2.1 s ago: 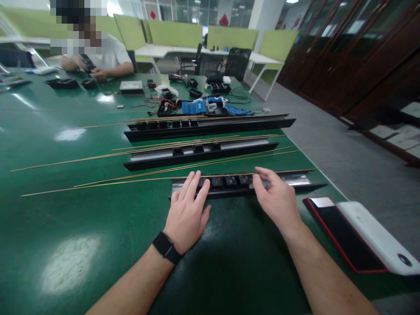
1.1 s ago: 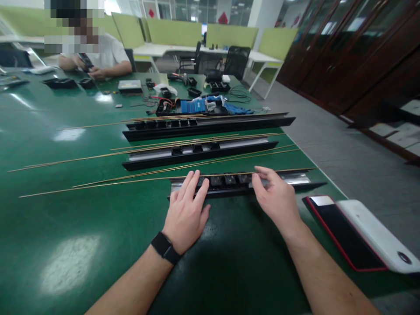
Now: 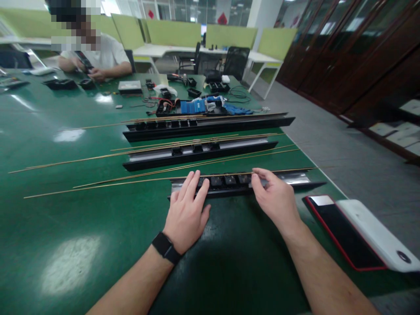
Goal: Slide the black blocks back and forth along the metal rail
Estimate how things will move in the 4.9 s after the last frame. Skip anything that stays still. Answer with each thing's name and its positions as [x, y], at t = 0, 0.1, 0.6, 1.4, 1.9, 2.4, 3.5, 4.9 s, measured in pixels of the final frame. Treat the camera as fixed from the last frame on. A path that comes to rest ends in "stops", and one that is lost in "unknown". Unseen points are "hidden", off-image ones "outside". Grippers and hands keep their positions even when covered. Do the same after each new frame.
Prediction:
long thin brass rod: [169, 179] [169, 179] [169, 178] [172, 178] [175, 178] [177, 178] [180, 178] [185, 177]

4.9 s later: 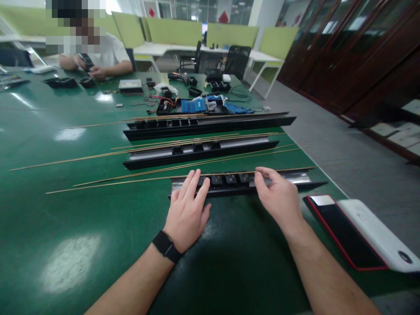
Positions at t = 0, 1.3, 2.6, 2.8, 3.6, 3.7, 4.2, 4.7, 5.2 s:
long thin brass rod: [186, 176] [190, 175] [192, 176] [193, 176] [197, 176] stops

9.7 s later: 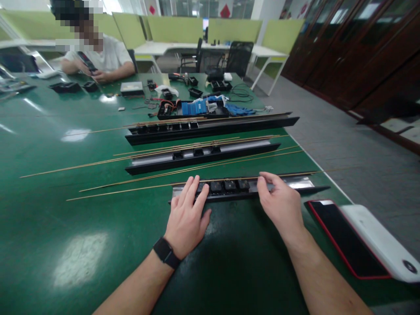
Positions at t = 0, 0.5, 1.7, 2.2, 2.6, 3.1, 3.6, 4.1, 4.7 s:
long thin brass rod: [201, 180] [201, 181] [206, 180] [209, 180] [209, 180] [209, 180] [209, 180] [212, 180] [213, 180]

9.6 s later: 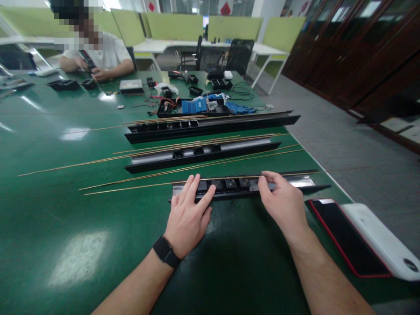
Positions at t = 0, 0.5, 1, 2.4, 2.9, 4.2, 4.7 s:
long thin brass rod: [216, 179] [216, 178] [217, 178] [220, 178] [222, 177] [226, 177] [226, 177]

